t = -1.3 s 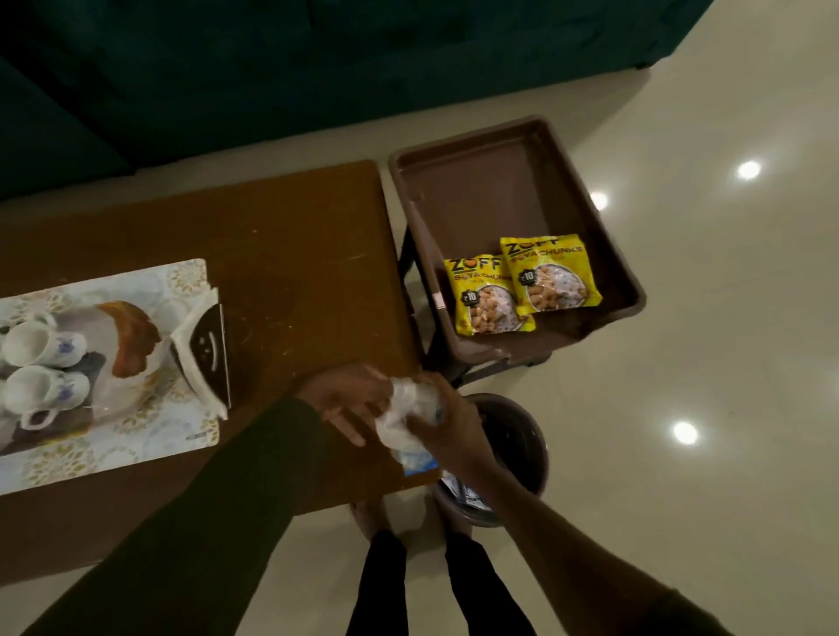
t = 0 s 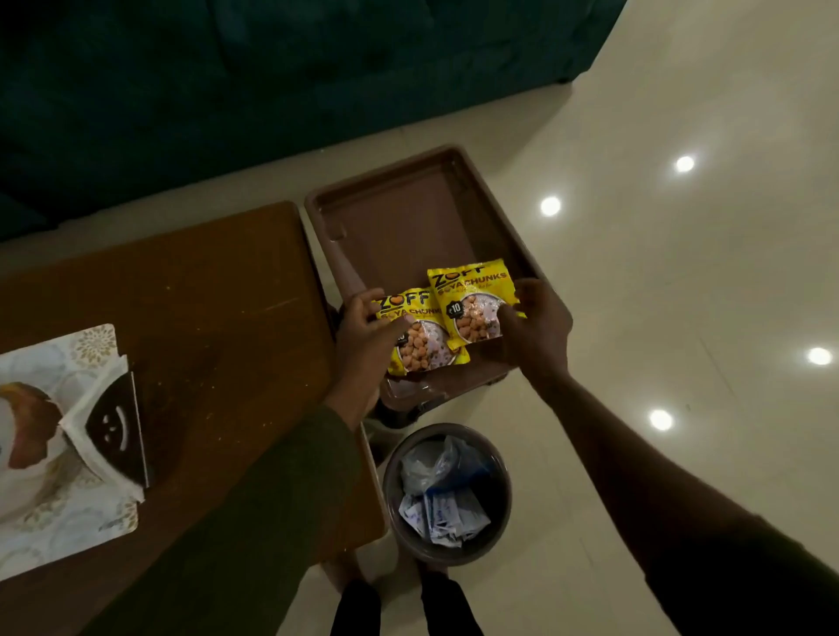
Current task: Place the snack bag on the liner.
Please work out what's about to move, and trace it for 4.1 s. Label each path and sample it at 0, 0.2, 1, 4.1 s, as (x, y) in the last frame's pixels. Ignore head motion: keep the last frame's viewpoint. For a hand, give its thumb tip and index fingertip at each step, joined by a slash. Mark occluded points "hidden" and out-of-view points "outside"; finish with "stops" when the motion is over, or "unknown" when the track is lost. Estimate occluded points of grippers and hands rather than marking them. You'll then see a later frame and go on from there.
yellow soya chunks snack bag: (419, 332) (423, 329) (440, 333) outside
yellow soya chunks snack bag: (475, 302) (473, 302) (477, 277) outside
left hand: (407, 315)/(385, 292) (431, 316)/(390, 290) (417, 331)/(406, 303) outside
right hand: (505, 305)/(514, 286) (488, 289)/(506, 267) (476, 289)/(472, 270) outside/(29, 405)

